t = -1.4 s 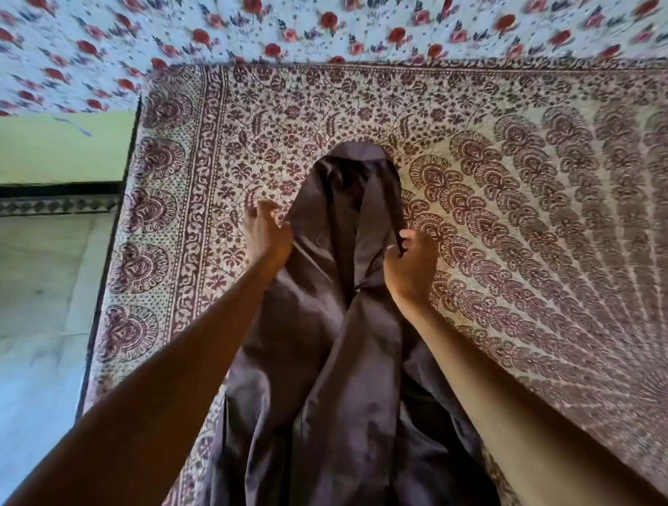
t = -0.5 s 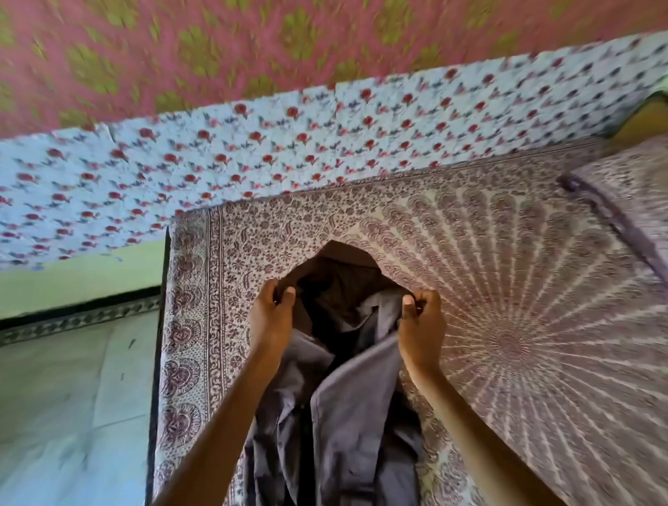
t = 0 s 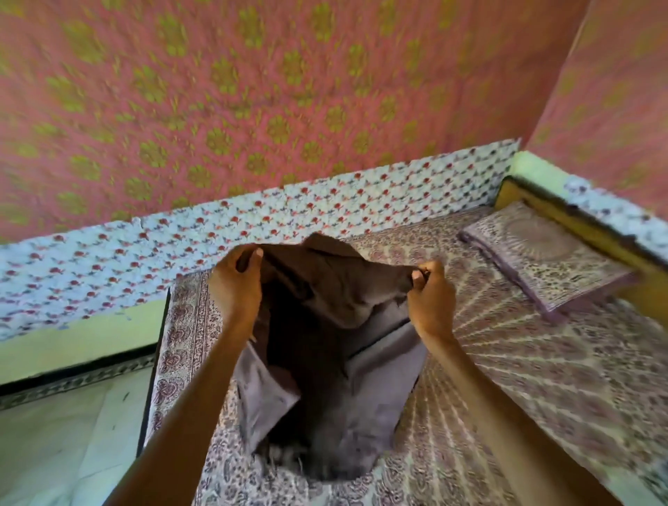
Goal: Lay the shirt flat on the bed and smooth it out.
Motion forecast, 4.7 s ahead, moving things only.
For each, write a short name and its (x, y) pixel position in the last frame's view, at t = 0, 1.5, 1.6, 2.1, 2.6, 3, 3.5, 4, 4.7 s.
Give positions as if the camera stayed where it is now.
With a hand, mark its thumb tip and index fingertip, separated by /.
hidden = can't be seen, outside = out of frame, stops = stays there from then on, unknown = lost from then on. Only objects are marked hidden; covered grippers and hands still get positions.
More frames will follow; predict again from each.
dark brown long-sleeved shirt: (329, 360) (447, 448) (434, 430) (405, 425) (384, 357) (381, 358) (379, 360) (378, 360) (389, 373)
left hand: (258, 249)/(256, 247) (366, 360)/(367, 356) (353, 344)/(349, 339) (346, 360)/(344, 357) (334, 297)/(329, 300) (326, 300)/(321, 302) (357, 291)/(347, 300) (350, 301)/(342, 290) (407, 322)/(399, 297)
right hand: (419, 271)/(420, 276) (513, 348)/(506, 342) (499, 346)/(490, 340) (441, 347)/(437, 352) (419, 288)/(416, 285) (419, 289)/(417, 291) (384, 284)/(390, 292) (386, 292)/(391, 288) (425, 287)/(426, 286)

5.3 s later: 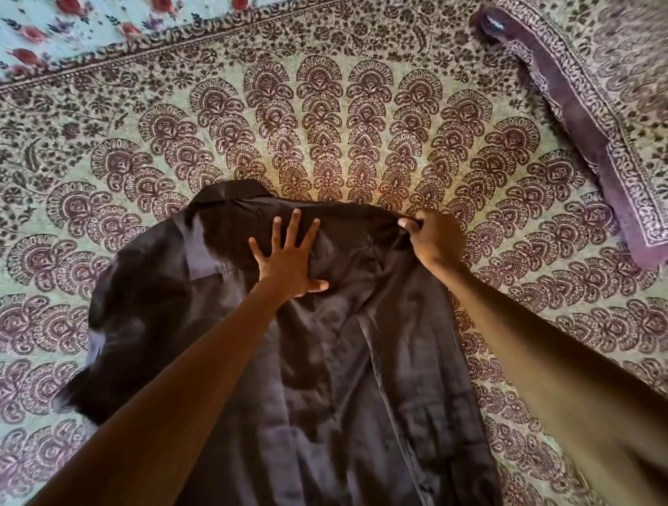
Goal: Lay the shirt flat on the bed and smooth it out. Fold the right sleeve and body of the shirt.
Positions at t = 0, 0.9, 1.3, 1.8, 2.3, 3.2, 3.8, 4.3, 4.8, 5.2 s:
dark brown long-sleeved shirt: (287, 391) (254, 393) (247, 397) (249, 405) (232, 444) (244, 504) outside outside outside outside
left hand: (329, 286)/(317, 218) (150, 260)/(139, 271) (106, 263)/(100, 265) (76, 279)/(68, 285) (37, 328)/(0, 326) outside outside outside outside outside
right hand: (403, 218)/(416, 223) (166, 271)/(183, 232) (154, 278)/(178, 234) (156, 290)/(176, 239) (163, 294)/(177, 240) outside outside outside outside outside

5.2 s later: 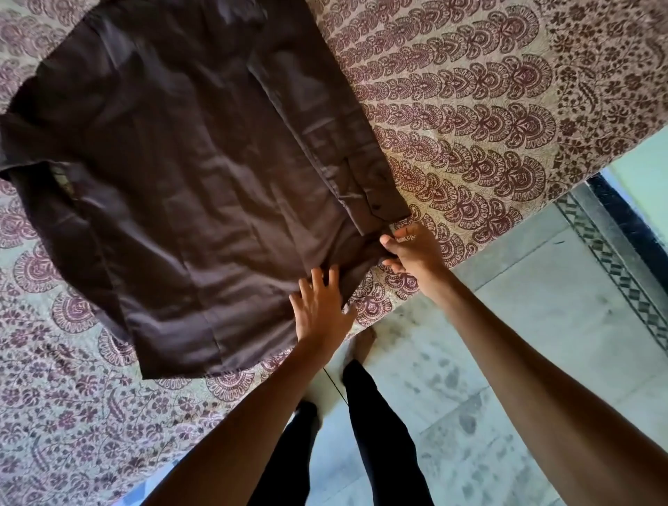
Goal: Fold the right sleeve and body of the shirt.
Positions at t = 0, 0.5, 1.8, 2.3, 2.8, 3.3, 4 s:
dark brown long-sleeved shirt: (204, 183) (204, 183) (187, 199) (185, 204) (186, 198) (196, 188) (205, 188)
left hand: (354, 310)/(331, 275) (307, 303)/(314, 284) (280, 334)/(277, 297) (276, 331)/(277, 319) (285, 350)/(297, 327) (289, 284)/(300, 273) (328, 330)/(311, 299)
right hand: (385, 238)/(396, 239) (377, 258)/(383, 247) (310, 323)/(319, 321) (300, 344)/(301, 347) (312, 325)/(320, 335) (361, 275)/(376, 248) (390, 258)/(396, 250)

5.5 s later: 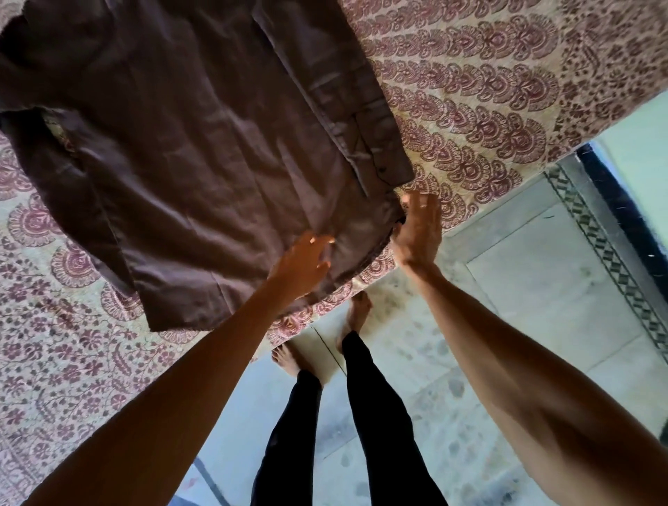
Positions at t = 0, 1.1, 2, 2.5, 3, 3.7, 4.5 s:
dark brown long-sleeved shirt: (204, 136) (214, 131) (239, 53) (214, 111) (214, 111) (214, 111) (215, 126)
left hand: (326, 263)/(332, 242) (357, 83)/(356, 57) outside outside outside outside (303, 64)/(295, 45)
right hand: (400, 227)/(406, 201) (498, 30)/(500, 33) outside outside outside outside (329, 37)/(336, 24)

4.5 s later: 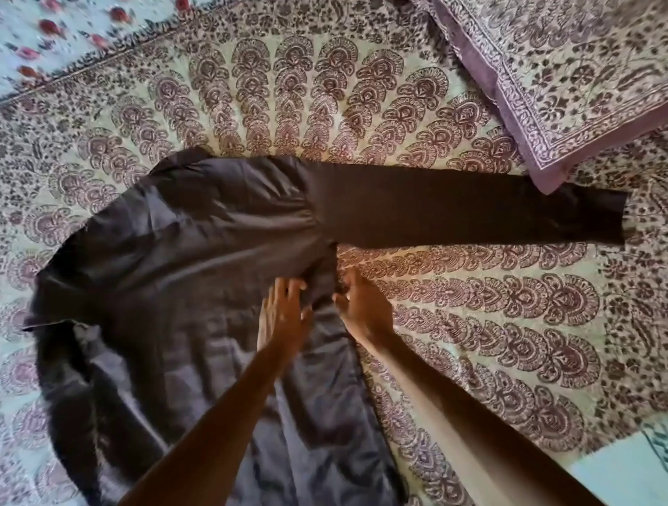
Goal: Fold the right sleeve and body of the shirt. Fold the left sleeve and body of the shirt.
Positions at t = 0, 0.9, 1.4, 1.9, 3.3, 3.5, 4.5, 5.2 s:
dark brown long-sleeved shirt: (224, 323) (223, 329) (220, 336) (216, 342) (86, 437) outside (38, 376) (1, 372)
left hand: (309, 308)/(304, 289) (351, 476)/(366, 436) outside outside outside outside outside outside
right hand: (336, 294)/(347, 276) (380, 503)/(398, 501) outside/(400, 483) outside (13, 410)/(29, 414) outside/(3, 371) outside outside

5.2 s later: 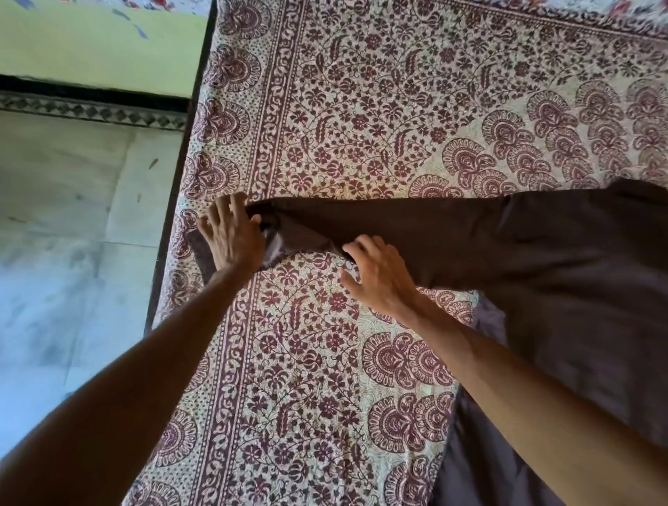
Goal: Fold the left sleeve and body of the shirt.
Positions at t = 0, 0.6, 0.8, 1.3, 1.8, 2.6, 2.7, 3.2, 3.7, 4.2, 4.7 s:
dark brown long-sleeved shirt: (600, 365) (524, 343) (516, 345) (616, 367) (616, 367) (616, 367) (616, 367) (616, 367) (640, 373) (625, 372) (627, 390)
left hand: (254, 218)/(241, 200) (203, 235)/(194, 247) (183, 215)/(167, 214) (382, 262)/(383, 236) (449, 247)/(439, 216) (262, 237)/(245, 208) (297, 241)/(284, 210) (508, 234)/(509, 218) (515, 183)/(509, 176) (481, 239)/(476, 226) (493, 299)/(483, 301)
right hand: (342, 270)/(347, 246) (289, 250)/(279, 241) (265, 263)/(266, 247) (446, 257)/(452, 233) (486, 233)/(500, 210) (368, 237)/(373, 209) (398, 227)/(396, 211) (589, 267)/(593, 246) (564, 257)/(580, 230) (558, 253)/(569, 231) (528, 197)/(519, 189)

